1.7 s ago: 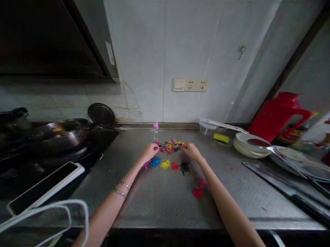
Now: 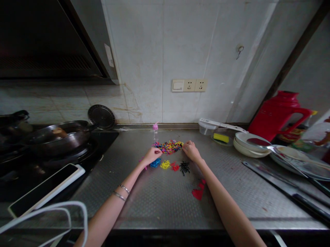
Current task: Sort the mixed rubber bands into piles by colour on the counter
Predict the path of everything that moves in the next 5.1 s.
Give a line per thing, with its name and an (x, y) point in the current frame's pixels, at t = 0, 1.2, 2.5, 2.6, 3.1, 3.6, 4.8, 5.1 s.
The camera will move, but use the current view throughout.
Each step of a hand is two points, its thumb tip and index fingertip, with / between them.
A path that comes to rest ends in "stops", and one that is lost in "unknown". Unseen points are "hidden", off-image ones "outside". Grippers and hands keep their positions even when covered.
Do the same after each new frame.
black rubber band: (183, 147) (181, 165) hidden hidden hidden hidden hidden hidden
pink rubber band: hidden hidden hidden hidden hidden (161, 149) (167, 153) (170, 153)
left hand: (162, 153)/(163, 154) (160, 152)/(162, 152) (160, 152)/(162, 150) (161, 152)/(162, 151) (161, 150)/(162, 151) (162, 152)/(162, 154) (167, 153)/(167, 154) (170, 157)/(170, 157)
right hand: (184, 148)/(183, 149) (184, 174)/(180, 166) (188, 158)/(184, 157) (188, 157)/(184, 157) (188, 157)/(184, 157) (188, 157)/(184, 157) (169, 154)/(166, 154) (174, 151)/(172, 150)

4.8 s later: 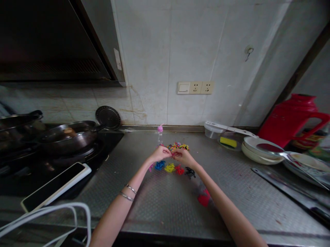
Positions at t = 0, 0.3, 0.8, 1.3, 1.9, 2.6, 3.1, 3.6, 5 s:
pink rubber band: (172, 155) (175, 156) (176, 155) (173, 155) (156, 152) (145, 158) hidden hidden hidden
left hand: (172, 156)/(172, 156) (175, 159)/(175, 160) (176, 160)/(177, 160) (174, 156)/(174, 156) (156, 151)/(156, 151) (146, 155)/(145, 159) (147, 152)/(148, 154) (150, 151)/(151, 153) (161, 153)/(160, 153)
right hand: (173, 157)/(171, 156) (179, 154)/(177, 153) (179, 154)/(177, 153) (175, 160)/(171, 152) (178, 167)/(177, 167) (177, 169)/(178, 168) (189, 153)/(186, 152) (188, 152)/(185, 149) (177, 157)/(171, 152)

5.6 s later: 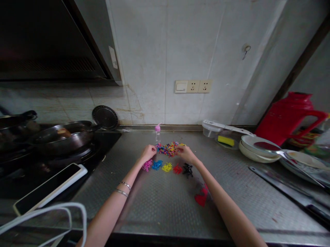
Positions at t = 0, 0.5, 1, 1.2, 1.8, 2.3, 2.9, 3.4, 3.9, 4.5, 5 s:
blue rubber band: (156, 151) (158, 162) hidden hidden hidden hidden hidden hidden hidden hidden hidden
pink rubber band: hidden hidden hidden hidden hidden hidden hidden (155, 146) (148, 157) (145, 154) (144, 156)
left hand: (156, 151)/(157, 152) (157, 163)/(158, 163) (157, 155)/(157, 157) (156, 154)/(156, 156) (154, 150)/(154, 151) (152, 148)/(152, 149) (154, 148)/(155, 147) (154, 146)/(155, 147) (149, 155)/(149, 157) (147, 152)/(145, 154) (148, 153)/(146, 155)
right hand: (178, 152)/(173, 150) (178, 156)/(173, 155) (175, 155)/(174, 155) (175, 155)/(175, 155) (179, 157)/(177, 160) (182, 150)/(182, 154) (184, 150)/(184, 152) (184, 150)/(184, 152) stops

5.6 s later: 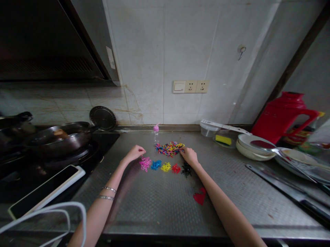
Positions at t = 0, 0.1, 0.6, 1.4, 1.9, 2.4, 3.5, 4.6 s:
blue rubber band: hidden hidden (179, 146) (160, 154) (159, 159) (158, 160) hidden hidden
yellow rubber band: hidden hidden hidden hidden hidden hidden (184, 146) (170, 157)
left hand: (146, 152)/(146, 154) (146, 151)/(145, 154) (149, 149)/(150, 149) (159, 156)/(159, 157) (156, 159)/(157, 160) (152, 153)/(154, 153) (150, 147)/(151, 151) (151, 149)/(152, 152)
right hand: (181, 151)/(181, 150) (181, 150)/(182, 150) (180, 146)/(179, 146) (164, 155)/(162, 155) (164, 159)/(163, 158) (162, 160)/(161, 160) (186, 147)/(184, 145) (172, 159)/(168, 160)

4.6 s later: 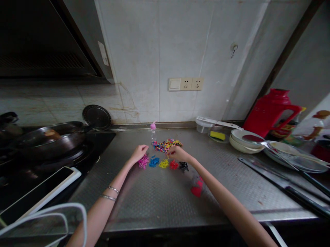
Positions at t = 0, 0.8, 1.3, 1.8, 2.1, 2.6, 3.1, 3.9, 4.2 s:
red rubber band: hidden hidden hidden (156, 148) (154, 146) (156, 146) (171, 160) hidden hidden
left hand: (149, 147)/(150, 150) (149, 147)/(150, 149) (155, 151)/(155, 151) (156, 149)/(157, 150) (154, 147)/(154, 148) (156, 146)/(157, 147) (171, 160)/(172, 161) (148, 145)/(148, 147) (145, 146)/(145, 148)
right hand: (170, 156)/(166, 157) (169, 155)/(163, 156) (171, 152)/(169, 153) (172, 152)/(170, 153) (173, 151)/(171, 152) (173, 151)/(171, 150) (179, 148)/(175, 146) (183, 148)/(180, 146) (178, 147)/(174, 146)

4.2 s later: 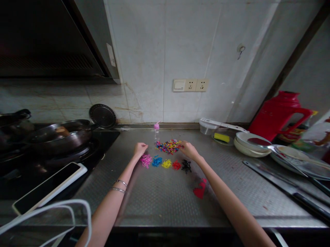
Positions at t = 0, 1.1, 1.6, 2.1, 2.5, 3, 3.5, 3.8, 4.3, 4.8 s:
yellow rubber band: hidden (179, 144) (168, 155) hidden hidden hidden hidden hidden hidden hidden
yellow rubber band: hidden hidden hidden hidden hidden hidden hidden (173, 150) (171, 151) (167, 157)
left hand: (148, 146)/(148, 147) (150, 146)/(150, 148) (153, 149)/(153, 149) (157, 149)/(157, 148) (157, 148)/(157, 148) (161, 151)/(161, 152) (165, 155)/(166, 155) (160, 149)/(161, 149) (156, 148)/(157, 149) (156, 150)/(157, 150)
right hand: (181, 147)/(177, 146) (180, 146)/(178, 146) (172, 157)/(168, 158) (174, 153)/(170, 152) (176, 152)/(171, 151) (182, 148)/(178, 147) (175, 152)/(173, 150) (175, 151)/(174, 151) (172, 153)/(171, 153) (170, 157)/(166, 157)

